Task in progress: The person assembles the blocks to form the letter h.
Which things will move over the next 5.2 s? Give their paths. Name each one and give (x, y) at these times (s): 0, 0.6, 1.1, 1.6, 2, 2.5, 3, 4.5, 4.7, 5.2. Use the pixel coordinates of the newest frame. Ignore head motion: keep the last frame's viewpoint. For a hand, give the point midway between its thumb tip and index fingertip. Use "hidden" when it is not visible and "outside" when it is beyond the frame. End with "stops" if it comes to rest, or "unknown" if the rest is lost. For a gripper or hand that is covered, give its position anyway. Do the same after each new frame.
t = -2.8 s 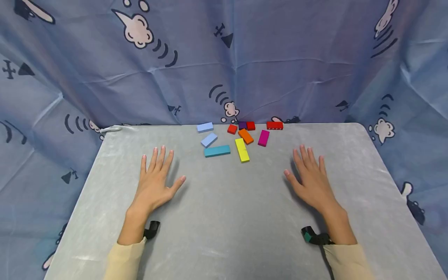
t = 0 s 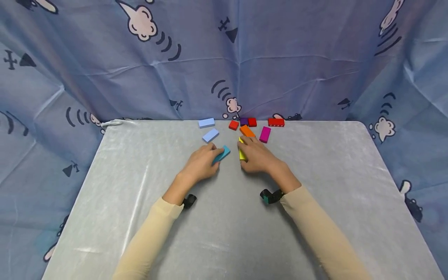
long teal block: (221, 156) (218, 159) (216, 162) (221, 164) (219, 176) (222, 194) (222, 208) (216, 221) stops
long yellow block: (242, 150) (244, 153) (244, 151) (245, 153) (246, 155) (246, 156) (246, 156) (236, 161) (232, 162) (224, 169)
left hand: (230, 155) (230, 158) (230, 164) (230, 165) (229, 177) (232, 196) (231, 210) (227, 221) stops
right hand: (246, 152) (248, 155) (247, 155) (249, 156) (251, 158) (252, 157) (250, 158) (240, 162) (236, 165) (228, 172)

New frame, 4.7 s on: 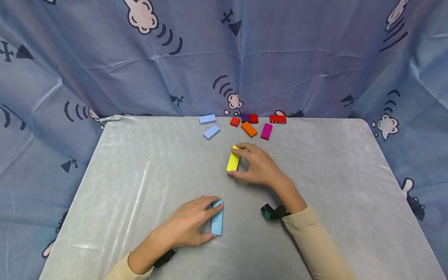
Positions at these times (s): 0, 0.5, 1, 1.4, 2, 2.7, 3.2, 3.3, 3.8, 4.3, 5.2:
long yellow block: (234, 159) (226, 166) (224, 176) (222, 178) (220, 182) stops
left hand: (228, 219) (227, 220) (227, 224) (227, 225) (227, 224) (227, 224) (226, 224) (227, 224) (231, 226) (229, 203) (230, 196)
right hand: (238, 162) (230, 170) (228, 179) unknown

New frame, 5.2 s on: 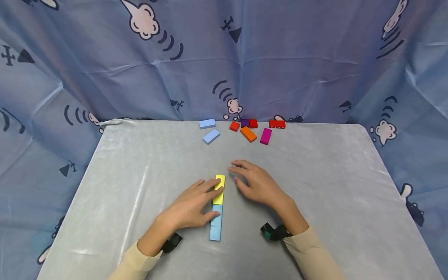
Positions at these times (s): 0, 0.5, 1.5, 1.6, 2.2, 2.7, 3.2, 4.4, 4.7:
light blue block: (211, 137) (211, 137) (211, 137) (211, 137) (211, 137) (210, 136) (210, 136) (215, 155) (218, 157)
right hand: (239, 174) (241, 171) (231, 155) (229, 153) (219, 141) (216, 138) (215, 138) (223, 156) (225, 157)

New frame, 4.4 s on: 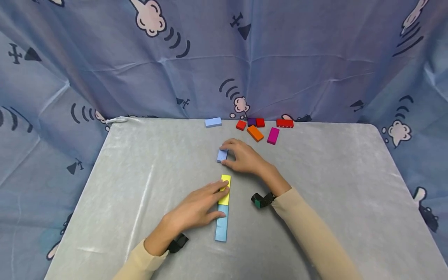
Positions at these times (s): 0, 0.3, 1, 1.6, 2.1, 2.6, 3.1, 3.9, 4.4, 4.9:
light blue block: (222, 155) (225, 157) (227, 164) stops
right hand: (229, 156) (231, 157) (233, 166) (233, 167) (232, 167) (233, 166) (233, 166) (228, 155) (224, 143) (222, 132)

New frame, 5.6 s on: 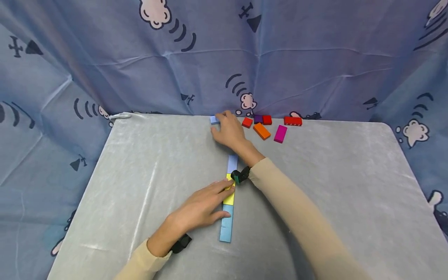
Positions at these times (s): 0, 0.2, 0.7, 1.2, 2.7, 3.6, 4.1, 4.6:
light blue block: (217, 120) (216, 120) (216, 120) (218, 125) (232, 144) (234, 147) stops
right hand: (222, 121) (221, 119) (218, 120) (221, 126) (237, 144) (239, 149) stops

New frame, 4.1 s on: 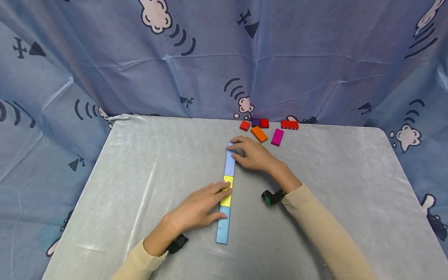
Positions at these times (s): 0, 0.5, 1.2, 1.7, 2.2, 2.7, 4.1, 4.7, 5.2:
orange block: (260, 135) (260, 135) (260, 135) (260, 135) (260, 135) (257, 133) (260, 149) (261, 168) (261, 182)
right hand: (236, 152) (237, 152) (237, 152) (243, 147) (257, 138) (260, 140) (263, 150) (264, 170) (265, 184)

